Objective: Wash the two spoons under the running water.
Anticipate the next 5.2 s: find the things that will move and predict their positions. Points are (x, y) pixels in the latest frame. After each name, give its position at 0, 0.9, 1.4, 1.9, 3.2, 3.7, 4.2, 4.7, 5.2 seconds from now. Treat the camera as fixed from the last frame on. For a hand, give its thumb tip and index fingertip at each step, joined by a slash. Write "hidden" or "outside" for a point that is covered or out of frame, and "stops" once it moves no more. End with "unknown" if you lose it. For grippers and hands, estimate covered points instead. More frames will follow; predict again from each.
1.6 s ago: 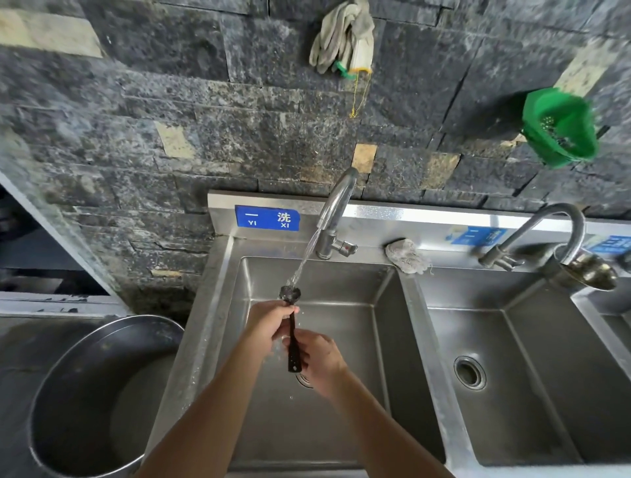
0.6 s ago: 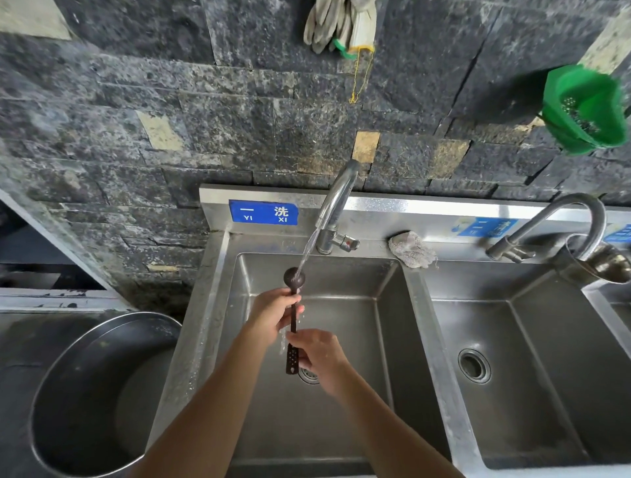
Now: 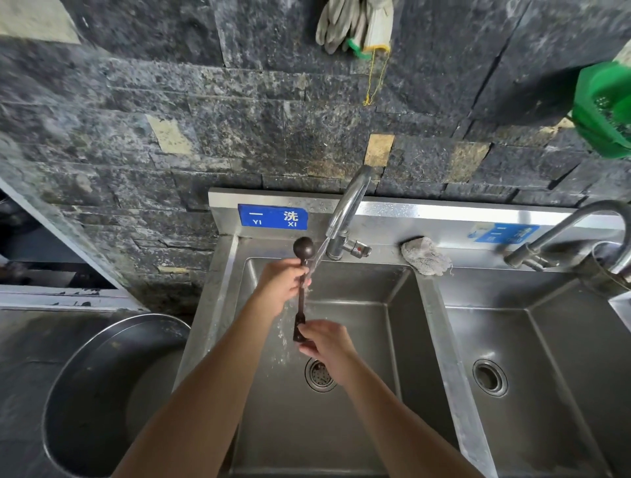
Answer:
dark brown measuring spoon: (302, 290) (306, 318) (304, 339) (303, 333) (311, 322) (318, 348) (385, 356) (503, 342) (489, 335)
left hand: (305, 273)/(308, 265) (307, 299)/(308, 292) (302, 321)/(303, 315) (305, 314)/(301, 304) (312, 301)/(308, 293) (312, 329)/(310, 321) (373, 336)/(374, 327) (490, 331)/(485, 323) (484, 332)/(484, 325)
right hand: (299, 330)/(297, 329) (304, 359)/(302, 360) (304, 387)/(303, 379) (306, 379)/(296, 375) (316, 357)/(303, 359) (328, 381)/(315, 380) (396, 394)/(391, 393) (507, 356)/(507, 365) (488, 334)/(485, 335)

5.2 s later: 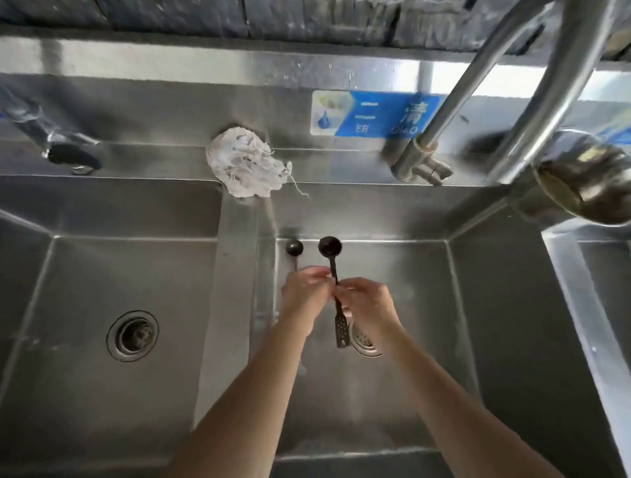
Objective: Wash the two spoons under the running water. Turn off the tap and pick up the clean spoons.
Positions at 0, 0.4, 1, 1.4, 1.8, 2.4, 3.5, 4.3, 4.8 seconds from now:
dark brown measuring spoon: (336, 291) (323, 282) (324, 276) (320, 283) stops
left hand: (333, 286)/(335, 274) (318, 282)/(330, 275) (323, 279)/(323, 269) (320, 241)/(328, 230) (40, 193)/(46, 181) (19, 150)/(24, 108) (19, 190)/(16, 221) (323, 216)/(331, 228) (302, 274)/(291, 268)
right hand: (334, 290)/(331, 290) (324, 284)/(322, 283) (328, 278)/(325, 277) (329, 238)/(325, 234) (182, 192)/(166, 169) (18, 199)/(59, 138) (82, 197)/(79, 165) (353, 244)/(347, 250) (330, 272)/(333, 263)

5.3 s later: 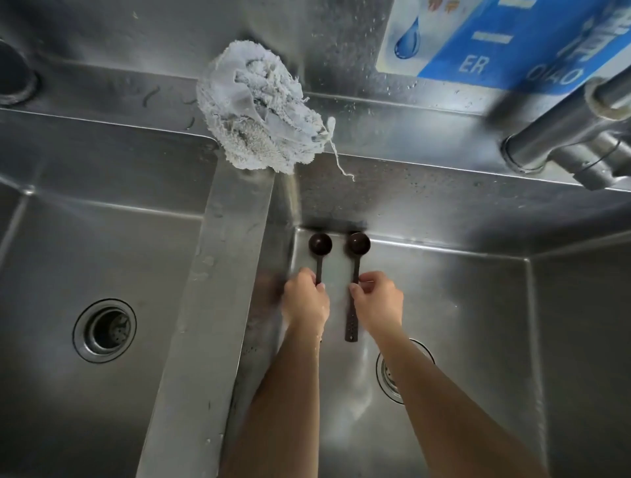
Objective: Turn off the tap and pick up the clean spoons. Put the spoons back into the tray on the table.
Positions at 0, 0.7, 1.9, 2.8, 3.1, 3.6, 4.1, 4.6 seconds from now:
dark brown measuring spoon: (355, 286) (379, 290) hidden hidden hidden hidden hidden hidden
dark brown measuring spoon: (318, 283) (361, 309) hidden hidden hidden hidden hidden hidden
left hand: (319, 282)/(314, 281) (349, 282)/(353, 283) unknown
right hand: (354, 284)/(360, 280) (375, 282)/(371, 285) unknown

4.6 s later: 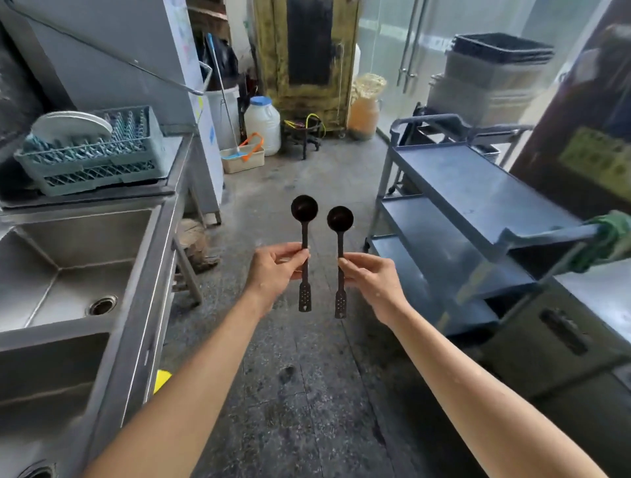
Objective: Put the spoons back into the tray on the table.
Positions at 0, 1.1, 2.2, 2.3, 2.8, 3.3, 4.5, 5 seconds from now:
dark brown measuring spoon: (340, 261) (502, 286) outside outside outside outside outside outside
dark brown measuring spoon: (305, 253) (443, 248) (607, 305) (628, 312) outside outside outside outside
left hand: (307, 254)/(307, 247) (419, 245)/(424, 251) (613, 305)/(618, 300) outside outside outside outside outside
right hand: (338, 261)/(337, 254) (503, 303)/(504, 311) outside outside outside outside outside outside

